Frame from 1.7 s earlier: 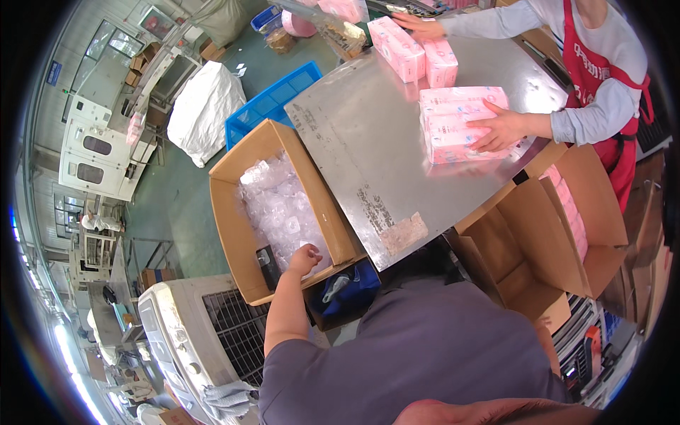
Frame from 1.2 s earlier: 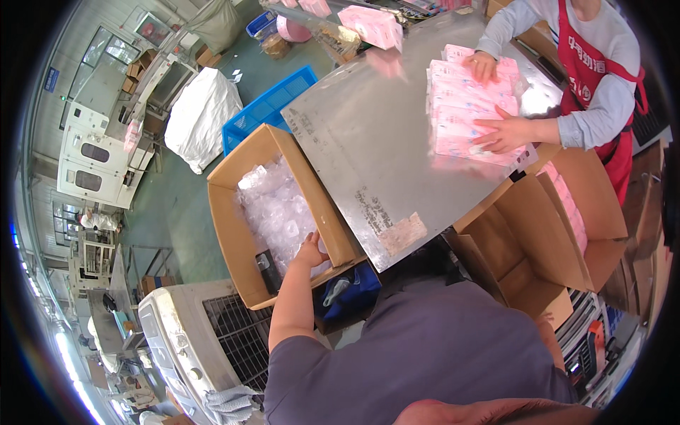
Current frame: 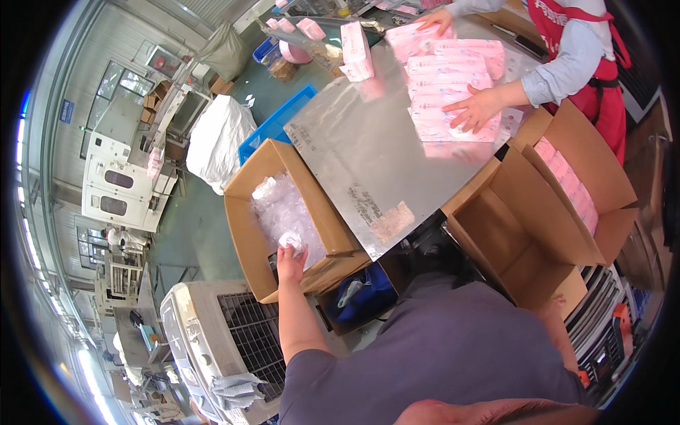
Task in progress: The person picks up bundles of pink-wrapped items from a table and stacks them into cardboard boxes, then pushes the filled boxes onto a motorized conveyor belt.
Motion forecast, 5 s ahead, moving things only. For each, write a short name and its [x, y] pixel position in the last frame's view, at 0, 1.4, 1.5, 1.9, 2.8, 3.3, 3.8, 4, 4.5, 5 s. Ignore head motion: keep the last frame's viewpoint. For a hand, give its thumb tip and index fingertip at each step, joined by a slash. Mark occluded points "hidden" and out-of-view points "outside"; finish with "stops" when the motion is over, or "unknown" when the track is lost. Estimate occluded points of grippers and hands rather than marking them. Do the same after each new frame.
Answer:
bunch of three pink tissue packs: hidden [378, 54] [378, 54] [378, 54] [428, 83] [451, 136] [447, 135] [448, 142] [456, 153] [454, 166]
pink tissue pack: hidden hidden hidden [301, 12] [301, 12] [349, 35] [384, 102] [381, 114] [381, 125] [381, 125]
pink tissue pack: hidden hidden hidden outside outside outside outside outside [327, 15] [352, 88]
left hand: [289, 242]/[289, 239] [310, 184]/[295, 177] [329, 168]/[315, 154] [361, 74]/[345, 62] [404, 83]/[391, 79] [395, 45]/[383, 39] [401, 151]/[401, 138] [403, 165]/[404, 139] [409, 61]/[395, 43] [360, 141]/[364, 131]
right hand: [532, 311]/[552, 296] [527, 315]/[556, 301] [531, 315]/[548, 304] [498, 231]/[511, 215] [448, 88]/[468, 85] [446, 152]/[465, 125] [447, 151]/[457, 126] [449, 158]/[456, 134] [447, 162]/[453, 139] [484, 146]/[496, 132]

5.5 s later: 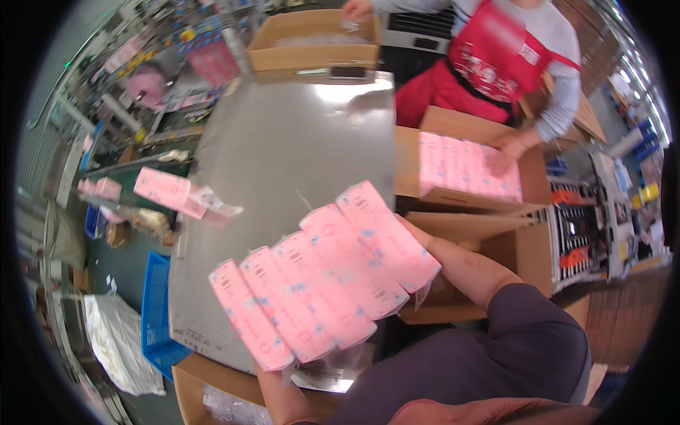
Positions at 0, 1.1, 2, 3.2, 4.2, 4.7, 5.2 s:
bunch of three pink tissue packs: [356, 263] [476, 269] [459, 263] stops
pink tissue pack: [287, 303] [422, 275] [423, 272] [423, 272] [423, 272] hidden hidden
pink tissue pack: [251, 316] [407, 279] [406, 277] [406, 277] [406, 277] hidden hidden
pink tissue pack: [170, 192] [170, 192] [245, 200] [343, 189] [349, 201] [375, 228] [378, 232]
pink tissue pack: hidden [168, 197] [168, 197] [298, 227] [315, 231] [338, 263] [342, 257]
pink tissue pack: hidden hidden [119, 196] [191, 204] [289, 248] [318, 276] [318, 276]
pink tissue pack: hidden hidden [71, 224] [71, 224] [246, 261] [285, 290] [285, 290]
pink tissue pack: hidden hidden hidden [54, 237] [54, 237] [54, 237] [177, 244]
left hand: [242, 305]/[250, 290] [405, 304]/[416, 275] [288, 205]/[267, 191] [246, 197]/[233, 192] [299, 291]/[285, 281] [255, 220]/[222, 207] [237, 273]/[231, 264]
right hand: [388, 212]/[368, 224] [485, 289]/[476, 270] [444, 292]/[435, 281] [322, 223]/[320, 187] [335, 232]/[328, 201] [365, 265]/[357, 231] [373, 259]/[362, 233]

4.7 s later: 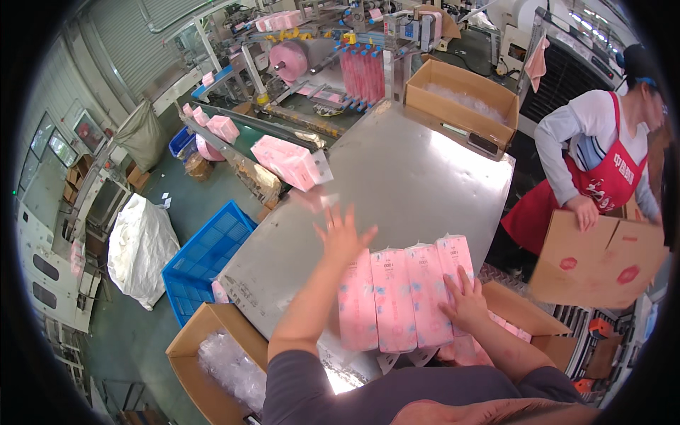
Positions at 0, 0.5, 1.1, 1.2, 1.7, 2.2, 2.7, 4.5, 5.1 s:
brown cardboard box: [510, 329] [510, 329] [510, 329] [510, 329] [510, 329] [510, 329] [510, 329] [616, 355] hidden
pink tissue pack: [459, 282] [461, 285] [460, 290] [471, 298] [574, 378] [545, 373] [544, 371] hidden hidden
pink tissue pack: [428, 294] [432, 291] [426, 299] [435, 307] [554, 369] [534, 366] [531, 364] hidden hidden
pink tissue pack: [393, 300] [393, 300] [388, 303] [393, 311] [520, 360] [517, 357] [518, 356] hidden hidden
pink tissue pack: [357, 301] [357, 301] [348, 301] [353, 307] [486, 346] [499, 348] [496, 347] hidden hidden
pink tissue pack: [287, 163] [324, 217] [343, 306] [356, 311] [493, 344] [497, 338] [482, 335] hidden hidden
left hand: [375, 230]/[351, 206] [327, 263]/[325, 253] [307, 283]/[328, 276] [313, 284]/[334, 277] [466, 302]/[466, 311] [480, 367]/[493, 339] [468, 355]/[479, 326] [561, 338]/[555, 325] [522, 356]/[510, 354]
right hand: [439, 307]/[446, 278] [447, 305]/[449, 281] [465, 272]/[447, 275] [475, 277]/[455, 279] [577, 339]/[564, 340] [542, 369]/[551, 360] [540, 371]/[553, 353] [580, 352]/[587, 343] [541, 411]/[555, 406]

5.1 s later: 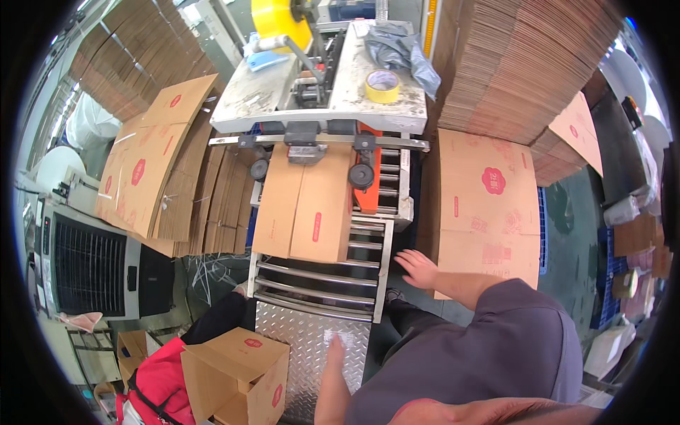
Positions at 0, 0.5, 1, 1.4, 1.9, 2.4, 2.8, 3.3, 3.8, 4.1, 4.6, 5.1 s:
brown cardboard box: [487, 212] [487, 212] [494, 227] [503, 233] outside outside outside outside outside outside [308, 422] [322, 409]
left hand: [330, 334]/[334, 336] [350, 390]/[346, 387] [339, 423]/[336, 419] [349, 411]/[344, 408] outside outside outside outside/[342, 424] [329, 424]/outside outside outside/[305, 423] outside
right hand: [406, 279]/[398, 257] [449, 293]/[439, 277] [445, 287]/[430, 275] [460, 291]/[457, 281] outside [332, 420]/outside [311, 408]/[294, 394] [329, 393]/[327, 383] [291, 422]/[270, 414] [292, 399]/[269, 393] [333, 421]/[311, 410] [316, 423]/[296, 415]

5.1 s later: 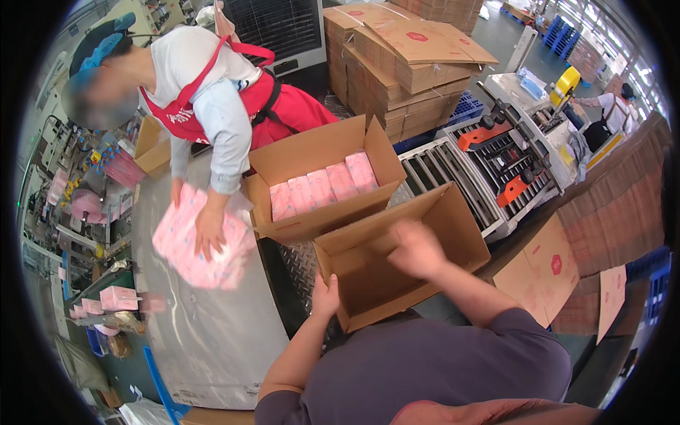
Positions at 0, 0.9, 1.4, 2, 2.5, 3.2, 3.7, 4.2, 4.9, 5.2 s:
brown cardboard box: [398, 255] [365, 257] [347, 259] stops
pink tissue pack: hidden hidden hidden [143, 294] [143, 294] [143, 294] [143, 294] [167, 285] [194, 266] [191, 261]
pink tissue pack: hidden hidden hidden hidden hidden [114, 310] [114, 310] [114, 310] [128, 307] [144, 303]
pink tissue pack: hidden hidden hidden hidden hidden hidden [95, 317] [95, 317] [113, 315] [122, 304]
small clear plastic pieces: hidden hidden hidden outside outside [404, 283] hidden hidden hidden hidden
left hand: [333, 277]/[322, 263] [316, 302]/[291, 284] [241, 387]/[224, 390] [290, 421]/[293, 424] outside [376, 296]/[366, 282] [289, 312]/[265, 304] [191, 290]/[173, 285] [153, 308]/[131, 311] [144, 298]/[129, 304]
right hand: [396, 254]/[397, 230] [455, 219]/[459, 217] [435, 239]/[433, 208] [436, 237]/[433, 213] [435, 238]/[432, 220] [431, 253]/[433, 227] [429, 253]/[434, 225] [367, 263]/[359, 240] [191, 287]/[177, 259] [183, 284]/[176, 254]

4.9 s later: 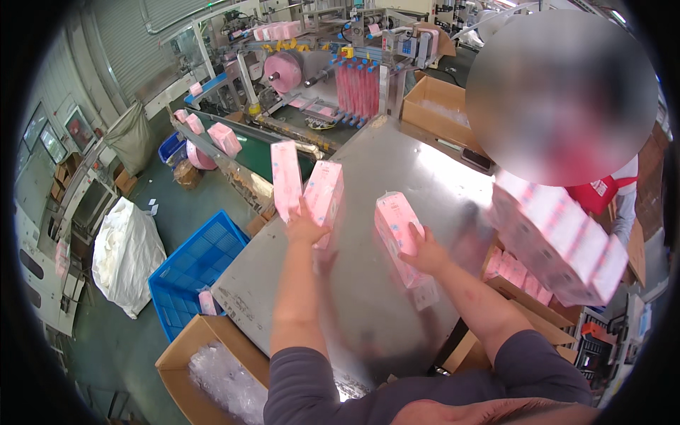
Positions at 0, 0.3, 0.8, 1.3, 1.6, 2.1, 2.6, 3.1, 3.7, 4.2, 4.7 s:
pink tissue pack: [402, 236] [402, 229] [415, 224] [457, 264] [445, 261] [453, 268] [457, 271] [446, 271] [621, 337] [515, 374] [514, 372]
pink tissue pack: [323, 200] [345, 217] [383, 223] [428, 268] [419, 267] [425, 274] [426, 276] [414, 278] [599, 329] [500, 367] [498, 366]
pink tissue pack: [287, 181] [307, 185] [354, 217] [394, 268] [389, 267] [393, 278] [391, 280] [379, 282] [577, 324] [491, 359] [491, 360]
pink tissue pack: [224, 139] [224, 139] [224, 139] [318, 199] [359, 269] [359, 280] [358, 286] [347, 299] [543, 329] [479, 350] [478, 352]
pink tissue pack: [194, 124] [194, 124] [194, 124] [194, 124] [194, 124] [194, 124] [324, 202] [331, 286] [575, 307] [477, 341] [463, 343]
left hand: [329, 223]/[299, 196] [333, 206]/[302, 188] [365, 244]/[346, 226] [360, 201]/[345, 191] [376, 308]/[372, 288] [387, 312]/[378, 281] [337, 230]/[333, 224] [301, 276]/[318, 270] [474, 280]/[487, 285] [466, 366]/[469, 344] [470, 378]/[474, 363]
right hand: [403, 256]/[414, 223] [395, 245]/[414, 217] [399, 243]/[423, 214] [438, 282]/[448, 254] [432, 288]/[441, 259] [438, 291]/[443, 262] [458, 271]/[468, 249] [453, 255]/[434, 260] [633, 310]/[615, 302] [508, 373]/[514, 362] [483, 397]/[486, 377]

